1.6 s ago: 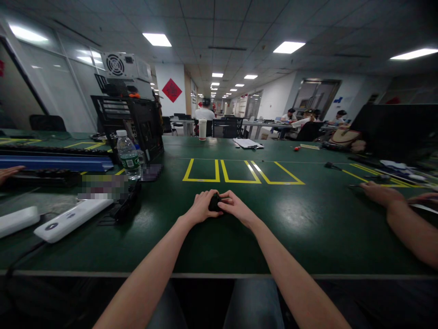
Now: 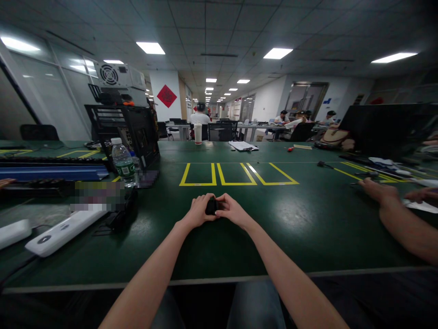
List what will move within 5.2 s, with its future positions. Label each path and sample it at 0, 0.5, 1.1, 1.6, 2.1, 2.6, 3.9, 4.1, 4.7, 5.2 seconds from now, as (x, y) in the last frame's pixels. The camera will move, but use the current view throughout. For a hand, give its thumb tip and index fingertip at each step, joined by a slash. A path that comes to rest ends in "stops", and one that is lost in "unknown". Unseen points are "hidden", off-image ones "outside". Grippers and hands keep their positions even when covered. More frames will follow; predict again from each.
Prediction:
right hand: (217, 214)/(217, 202) (216, 213)/(217, 202) (217, 211)/(216, 202) (218, 215)/(216, 201) (223, 207)/(224, 198) (215, 209)/(214, 202) (215, 203)/(213, 202) stops

